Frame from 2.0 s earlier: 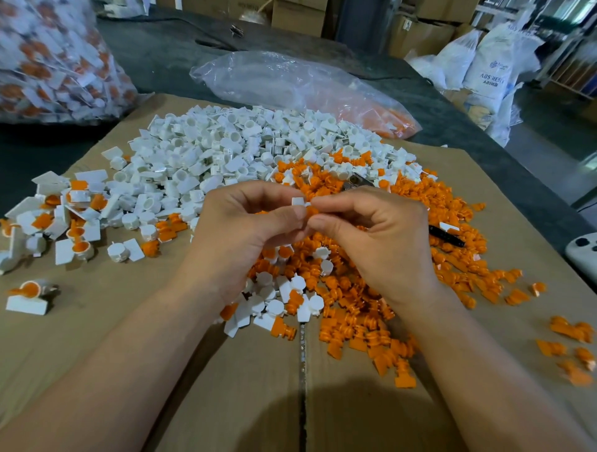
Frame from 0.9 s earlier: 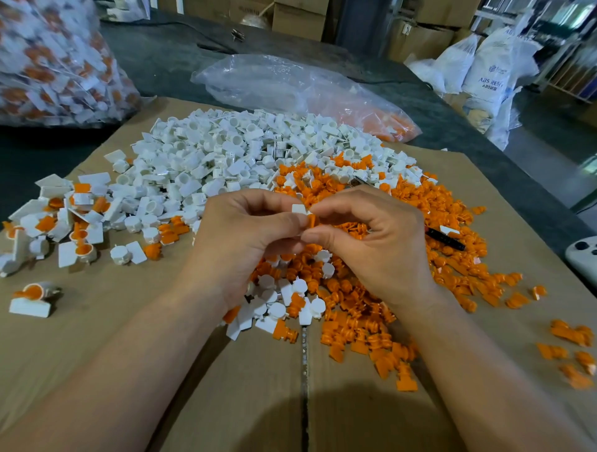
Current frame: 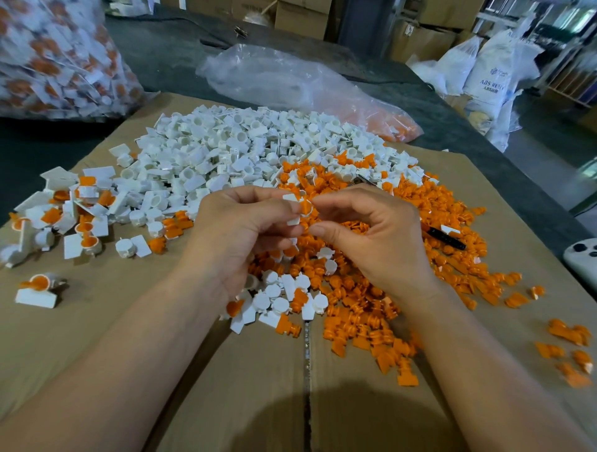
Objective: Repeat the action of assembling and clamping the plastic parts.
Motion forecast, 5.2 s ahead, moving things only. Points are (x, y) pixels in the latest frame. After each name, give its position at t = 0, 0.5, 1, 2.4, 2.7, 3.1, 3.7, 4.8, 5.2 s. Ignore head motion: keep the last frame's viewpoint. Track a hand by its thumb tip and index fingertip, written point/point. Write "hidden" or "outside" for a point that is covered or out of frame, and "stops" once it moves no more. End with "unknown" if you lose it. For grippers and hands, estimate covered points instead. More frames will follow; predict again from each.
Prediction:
pliers with cloth-wrapped red and black handles: (435, 234) (435, 234) (435, 234) (435, 234) (435, 234) (435, 234) (386, 227) (354, 203) (334, 213)
white plastic part with orange flap: (299, 205) (299, 207) (304, 210) (295, 205) (295, 205) (295, 204) (293, 204) (273, 169) (268, 163)
left hand: (307, 212)/(295, 202) (307, 211)/(301, 208) (308, 217)/(306, 216) (298, 210)/(291, 203) (301, 211)/(292, 205) (298, 211)/(289, 204) (296, 210)/(290, 203) (274, 173)/(267, 166) (271, 167)/(262, 158)
right hand: (308, 221)/(312, 188) (305, 222)/(311, 181) (307, 218)/(307, 188) (305, 223)/(307, 187) (307, 221)/(309, 189) (376, 203)/(392, 180) (368, 252)/(400, 210) (332, 213)/(346, 193) (316, 226)/(327, 190)

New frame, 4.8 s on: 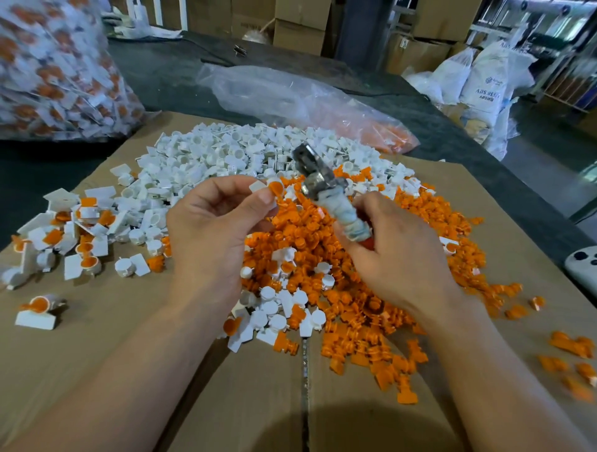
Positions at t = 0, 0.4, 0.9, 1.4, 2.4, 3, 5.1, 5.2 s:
pliers with cloth-wrapped red and black handles: (349, 220) (329, 230) (330, 232) (326, 236) (320, 238) (389, 206) (371, 230) (372, 230)
white plastic part with orange flap: (269, 187) (263, 182) (266, 187) (265, 192) (262, 193) (266, 202) hidden hidden
left hand: (270, 190)/(263, 184) (267, 186)/(257, 177) (271, 192)/(269, 185) (271, 194)/(268, 189) (268, 192)/(259, 186) (262, 197)/(260, 197) (156, 183)/(158, 185) (197, 179)/(198, 178)
right hand: (329, 228)/(342, 208) (314, 241)/(324, 205) (315, 245)/(329, 230) (305, 250)/(319, 239) (307, 253)/(320, 244) (367, 218)/(404, 214) (350, 242)/(387, 217) (350, 242)/(387, 216)

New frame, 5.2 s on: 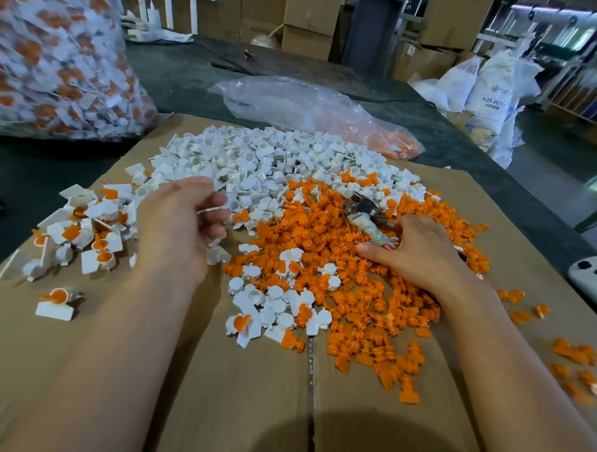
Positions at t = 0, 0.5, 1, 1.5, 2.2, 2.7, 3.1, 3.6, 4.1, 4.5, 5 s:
pliers with cloth-wrapped red and black handles: (377, 233) (379, 235) (379, 236) (427, 247) stops
white plastic cup part with tab: hidden hidden (261, 215) (282, 210) (298, 224) (299, 224) (302, 226) (304, 223) (306, 223) (307, 223) (313, 226)
orange plastic flap: hidden hidden hidden hidden hidden hidden (338, 215) (316, 223) (315, 223) (317, 224) (322, 227)
left hand: (210, 179)/(211, 179) (264, 200)/(259, 191) (257, 209)/(264, 200) (278, 213)/(274, 210) (297, 229)/(301, 211) (298, 229)/(304, 215) (302, 234)/(304, 222) (307, 231)/(305, 224) (312, 231)/(309, 227) (311, 230)/(312, 228) (317, 229)/(317, 231)
right hand: (355, 245)/(392, 220) (354, 244)/(391, 219) (350, 246)/(389, 222) (358, 212)/(364, 200) (324, 230)/(324, 223) (320, 229)/(318, 217) (337, 210)/(332, 205) (323, 217)/(320, 211) (321, 215)/(323, 220) (323, 221)/(323, 227) (319, 224)/(323, 236)

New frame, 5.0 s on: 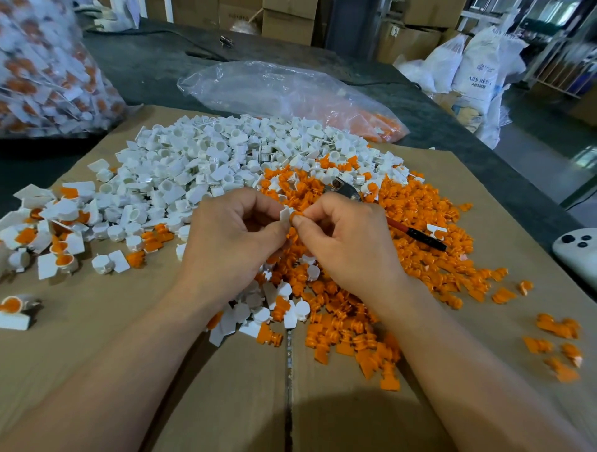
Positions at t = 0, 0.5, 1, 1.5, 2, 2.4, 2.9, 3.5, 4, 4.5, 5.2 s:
pliers with cloth-wrapped red and black handles: (396, 226) (396, 226) (396, 226) (396, 226) (396, 226) (396, 226) (396, 226) (396, 226) (396, 226) (359, 225) (370, 188)
white plastic cup part with tab: (285, 214) (283, 205) (275, 210) (275, 212) (270, 210) (272, 211) (276, 209) (277, 211) (277, 214) (271, 210) (264, 204)
orange plastic flap: (296, 215) (294, 209) (288, 215) (288, 218) (284, 214) (286, 216) (290, 215) (290, 218) (292, 221) (283, 215) (277, 206)
left hand: (290, 218)/(290, 220) (288, 210)/(286, 207) (282, 219)/(276, 221) (284, 222)/(280, 221) (281, 219)/(271, 219) (283, 221)/(276, 218) (287, 216)/(285, 215) (286, 221)/(285, 221) (286, 224)/(285, 222) (279, 217)/(274, 217) (274, 210)/(267, 208)
right hand: (293, 213)/(298, 225) (295, 212)/(293, 211) (280, 226)/(284, 183) (282, 224)/(278, 184) (285, 226)/(282, 193) (287, 226)/(282, 197) (290, 223)/(286, 197) (286, 227)/(286, 179) (283, 229)/(281, 196) (348, 250)/(373, 205) (377, 219)/(378, 196)

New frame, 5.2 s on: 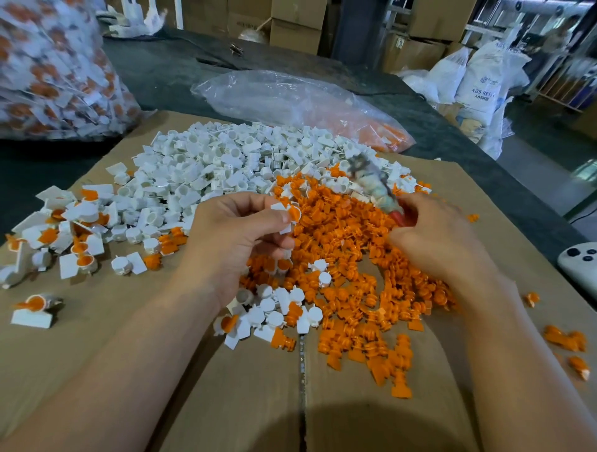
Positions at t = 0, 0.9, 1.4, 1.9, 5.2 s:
pliers with cloth-wrapped red and black handles: (383, 198) (349, 210) (331, 218) (330, 223) (367, 234)
white plastic cup part with tab: (282, 211) (265, 187) (262, 179) (261, 178) hidden
orange plastic flap: (294, 213) (281, 188) (276, 182) (275, 179) hidden
left hand: (291, 217)/(285, 215) (276, 190)/(274, 188) (276, 184)/(269, 180) (274, 183)/(269, 178) (149, 177)/(163, 176)
right hand: (388, 228)/(389, 205) (329, 220)/(332, 190) (313, 230)/(313, 192) (313, 236)/(310, 209) (343, 246)/(371, 205)

